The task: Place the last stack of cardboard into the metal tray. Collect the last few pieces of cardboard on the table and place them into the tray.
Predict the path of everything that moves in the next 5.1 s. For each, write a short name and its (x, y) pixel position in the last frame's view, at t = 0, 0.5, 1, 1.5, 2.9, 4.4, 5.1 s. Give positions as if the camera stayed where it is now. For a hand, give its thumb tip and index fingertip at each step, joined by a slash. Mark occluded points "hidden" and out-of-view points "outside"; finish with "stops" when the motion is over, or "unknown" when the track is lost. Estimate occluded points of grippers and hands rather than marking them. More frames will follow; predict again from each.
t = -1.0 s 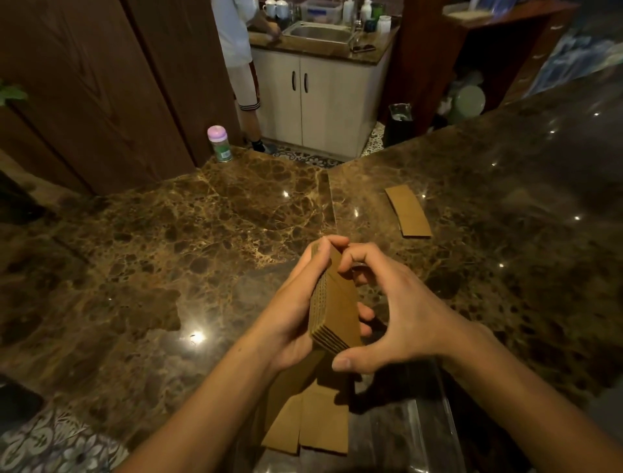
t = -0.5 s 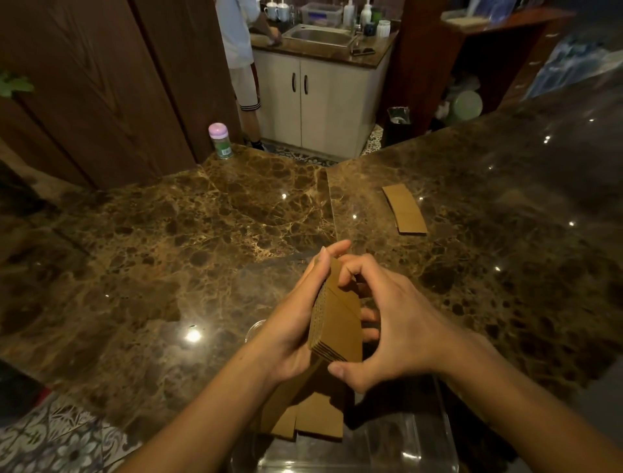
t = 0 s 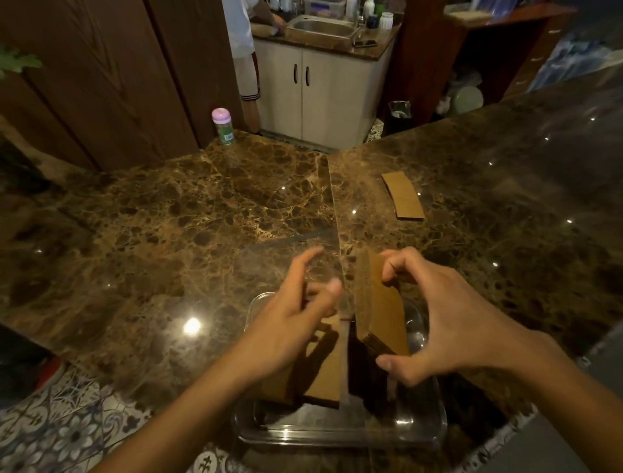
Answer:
thick stack of brown cardboard sleeves: (381, 304) (370, 364) (355, 369) (354, 361) (360, 367) stops
small stack of brown cardboard sleeves: (404, 195) (404, 195) (404, 195) (404, 195) (400, 193) (332, 245) (336, 242)
left hand: (339, 283)/(330, 247) (303, 391)/(335, 344) (308, 390)/(335, 347) (310, 388)/(337, 346) (368, 258)/(362, 256) (320, 180)/(357, 208) (331, 194)/(355, 207)
right hand: (380, 371)/(378, 279) (383, 425)/(356, 334) (366, 425)/(350, 335) (360, 401)/(350, 339) (385, 199)/(414, 190) (328, 295)/(326, 233) (337, 286)/(335, 221)

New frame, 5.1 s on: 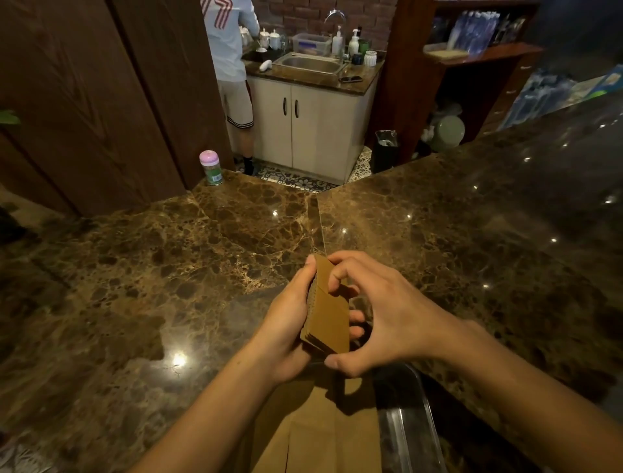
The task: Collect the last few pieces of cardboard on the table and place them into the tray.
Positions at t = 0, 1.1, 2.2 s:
small stack of brown cardboard sleeves: (327, 308) (357, 343) (355, 446)
left hand: (321, 258)/(346, 265) (323, 289)/(357, 316) outside/(305, 468)
right hand: (329, 363)/(325, 288) (358, 407)/(354, 323) outside/(333, 400)

